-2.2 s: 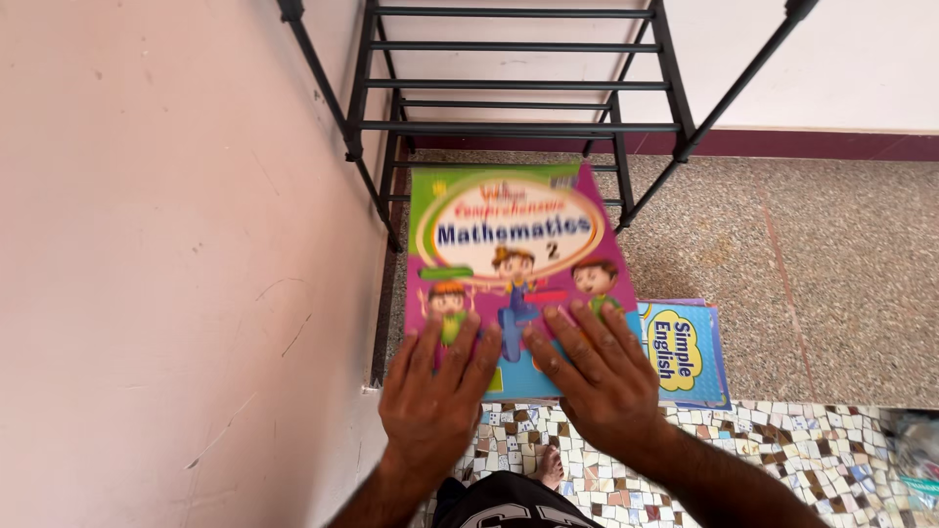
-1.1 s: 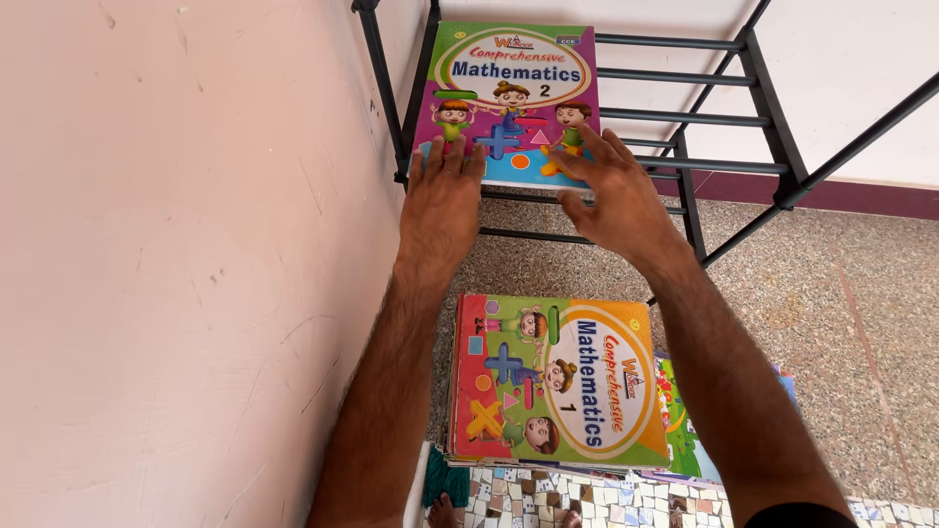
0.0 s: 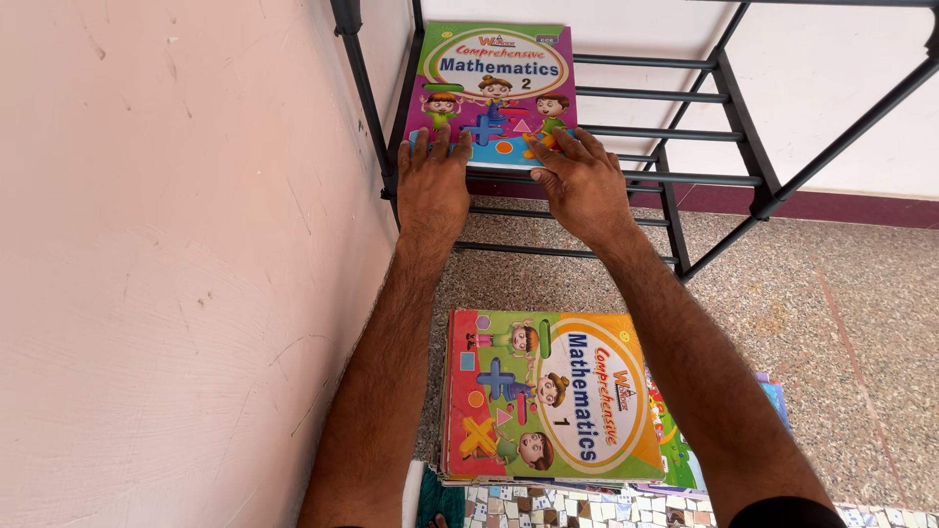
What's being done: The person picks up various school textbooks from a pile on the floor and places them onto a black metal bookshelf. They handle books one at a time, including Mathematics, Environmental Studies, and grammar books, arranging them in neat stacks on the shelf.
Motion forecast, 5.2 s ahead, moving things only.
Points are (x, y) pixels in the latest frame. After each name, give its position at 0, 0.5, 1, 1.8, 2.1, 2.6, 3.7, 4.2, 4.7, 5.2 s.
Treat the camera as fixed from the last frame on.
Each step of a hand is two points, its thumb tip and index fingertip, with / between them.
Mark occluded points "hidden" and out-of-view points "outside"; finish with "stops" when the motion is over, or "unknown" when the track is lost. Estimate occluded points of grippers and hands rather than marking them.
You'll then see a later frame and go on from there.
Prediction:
purple and green Mathematics 2 textbook: (493, 92) (558, 164) stops
orange and green Mathematics 1 textbook: (552, 393) (552, 393) (552, 393) (561, 378) (579, 390) (633, 419) (625, 393) (735, 232) (697, 117) (695, 110)
left hand: (448, 168)/(458, 133) (507, 261)/(494, 199) (537, 486)/(538, 391) (516, 450)/(531, 407) (456, 423)/(494, 356) (494, 408)/(516, 375) (562, 480)/(583, 428) (645, 329)/(663, 296) (635, 198)/(652, 159) (601, 227)/(615, 187)
right hand: (532, 176)/(532, 146) (533, 244)/(546, 187) (556, 481)/(546, 398) (593, 423)/(573, 407) (650, 426)/(630, 408) (719, 492)/(662, 424) (654, 486)/(620, 430) (733, 353)/(696, 305) (717, 216)/(703, 167) (712, 216)/(701, 196)

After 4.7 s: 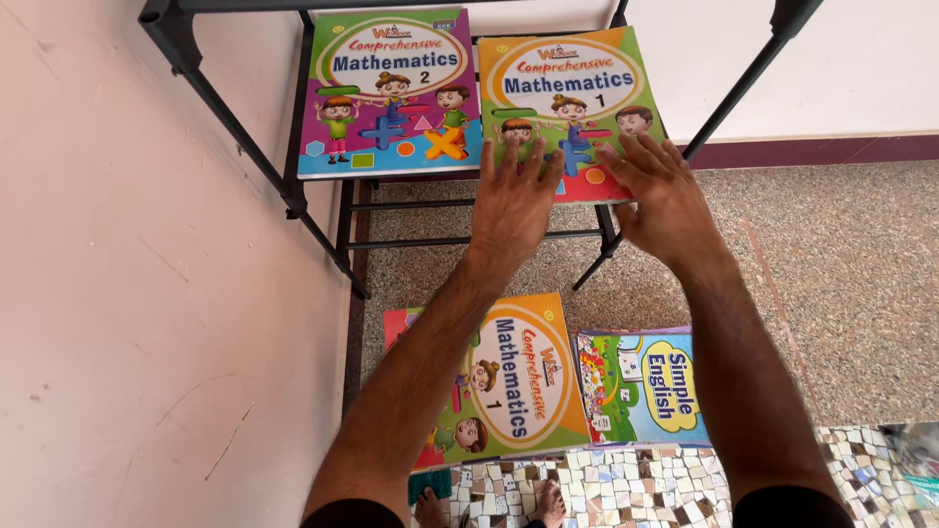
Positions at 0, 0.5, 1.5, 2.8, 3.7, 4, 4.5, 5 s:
orange and green Mathematics 1 textbook: (569, 113) (563, 112) (563, 91) (561, 100) stops
orange and green Mathematics 1 textbook: (491, 381) (491, 381) (491, 381) (491, 381) (480, 372) (484, 374) (534, 388) (535, 392)
left hand: (545, 188)/(555, 148) (518, 220)/(524, 180) (518, 182)/(526, 152) (496, 420)/(476, 358) (479, 471)/(482, 390) (440, 473)/(454, 392) (465, 473)/(494, 409) (505, 461)/(511, 410)
right hand: (622, 197)/(602, 152) (620, 197)/(608, 179) (616, 162)/(609, 157) (521, 385)/(515, 357) (514, 441)/(501, 417) (539, 421)/(525, 412) (613, 410)/(592, 411) (532, 519)/(520, 429)

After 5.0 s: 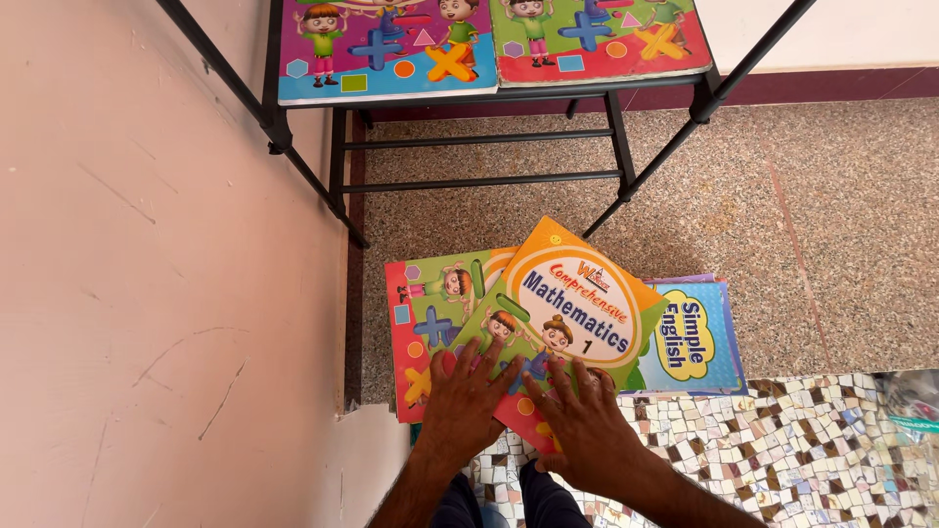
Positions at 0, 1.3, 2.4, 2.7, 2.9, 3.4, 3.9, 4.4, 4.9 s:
orange and green Mathematics 1 textbook: (549, 334) (506, 310) (378, 23) (372, 26) outside outside (376, 76) stops
left hand: (510, 410)/(518, 356) (481, 409)/(494, 364) (353, 143)/(351, 79) (348, 154)/(346, 107) (338, 113)/(334, 76) (338, 99)/(331, 60) (364, 124)/(356, 86) (459, 394)/(443, 314) (481, 404)/(471, 326)
right hand: (538, 470)/(526, 376) (549, 413)/(517, 365) (455, 147)/(429, 82) (479, 134)/(452, 107) (466, 100)/(446, 75) (471, 82)/(446, 60) (474, 120)/(454, 96) (502, 363)/(492, 318) (511, 396)/(489, 338)

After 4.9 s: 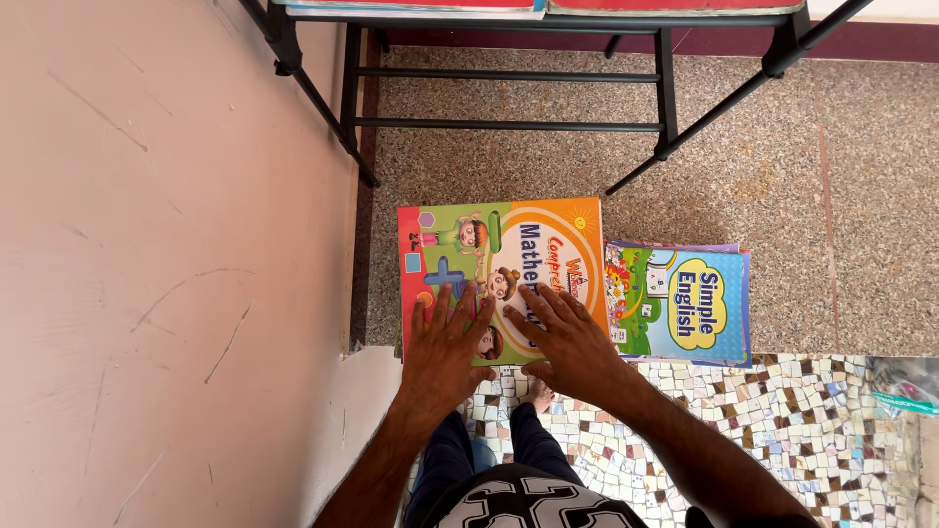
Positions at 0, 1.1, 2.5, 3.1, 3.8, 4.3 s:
orange and green Mathematics 1 textbook: (503, 282) (571, 298) (560, 272) (637, 253) outside outside
left hand: (494, 379)/(491, 296) (456, 344)/(489, 284) (519, 353)/(529, 306) (574, 383)/(584, 338) (666, 112)/(683, 56) (613, 143)/(625, 67)
right hand: (526, 372)/(508, 310) (660, 304)/(645, 299) (572, 356)/(556, 304) (611, 384)/(608, 336) (720, 141)/(704, 58) (722, 130)/(721, 72)

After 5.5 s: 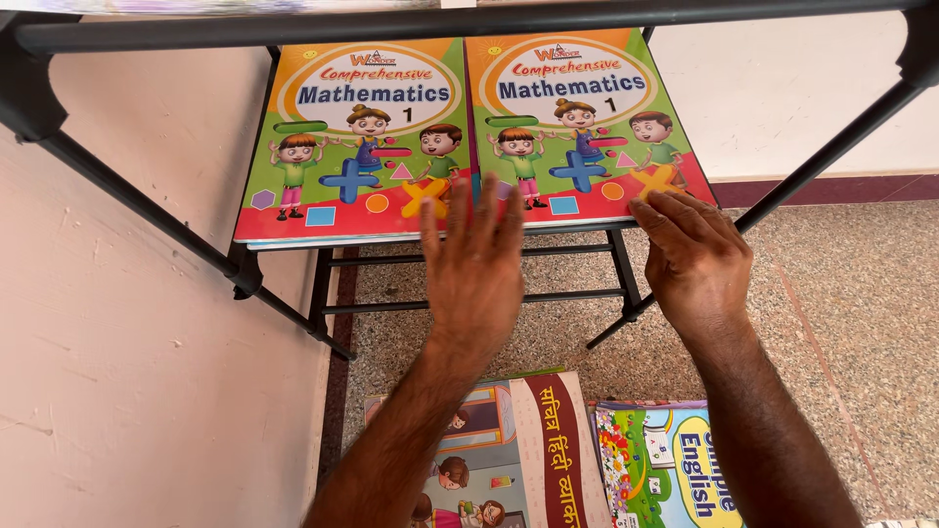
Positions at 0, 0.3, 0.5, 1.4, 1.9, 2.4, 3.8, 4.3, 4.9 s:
Hindi grammar textbook with classroom cover: (496, 462) (496, 462) (496, 462) (496, 462) (496, 462) (496, 462) (520, 450) stops
left hand: (504, 244)/(507, 189) (485, 254)/(474, 193) (483, 252)/(472, 194) (572, 246)/(555, 191) (501, 464)/(477, 395) outside/(474, 476) outside/(470, 479) outside/(496, 517) outside/(498, 522)
right hand: (661, 216)/(637, 203) (658, 213)/(636, 203) (655, 213)/(637, 203) (601, 232)/(605, 180) (536, 439)/(528, 379) outside/(494, 488) (603, 516)/(584, 509) outside outside/(544, 527)

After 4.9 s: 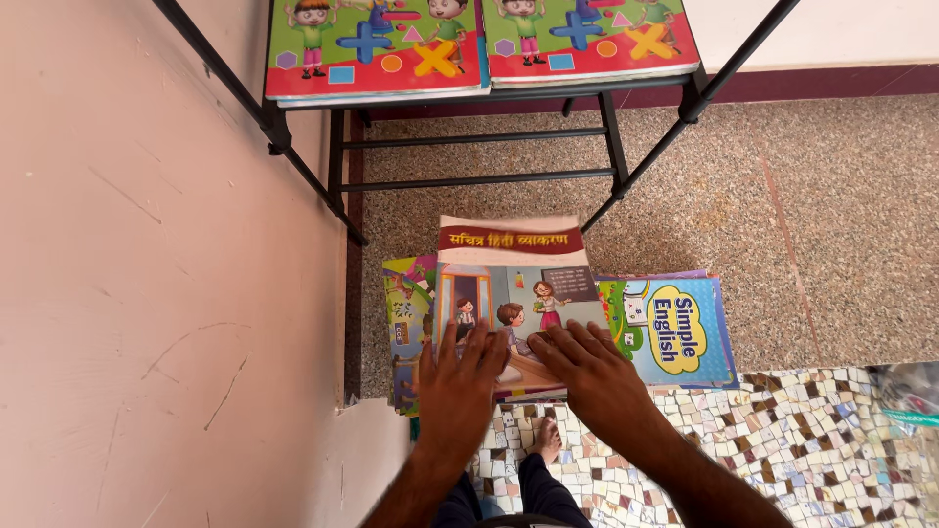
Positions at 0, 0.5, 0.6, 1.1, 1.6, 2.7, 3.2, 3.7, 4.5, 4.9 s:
Hindi grammar textbook with classroom cover: (516, 304) (517, 265) (499, 229) (401, 44) (400, 35) (400, 18) (400, 17) (399, 13) (396, 106) hidden
left hand: (485, 372)/(500, 328) (486, 402)/(496, 359) (482, 361)/(479, 313) (347, 139)/(355, 82) (354, 166)/(353, 113) (356, 134)/(345, 77) (359, 130)/(347, 74) (372, 134)/(354, 68) (496, 406)/(488, 328) (487, 403)/(483, 334)
right hand: (573, 375)/(537, 337) (589, 387)/(552, 350) (580, 351)/(531, 304) (454, 141)/(416, 86) (470, 139)/(452, 113) (456, 100)/(443, 77) (449, 96)/(445, 74) (453, 97)/(443, 59) (520, 394)/(513, 340) (530, 395)/(514, 349)

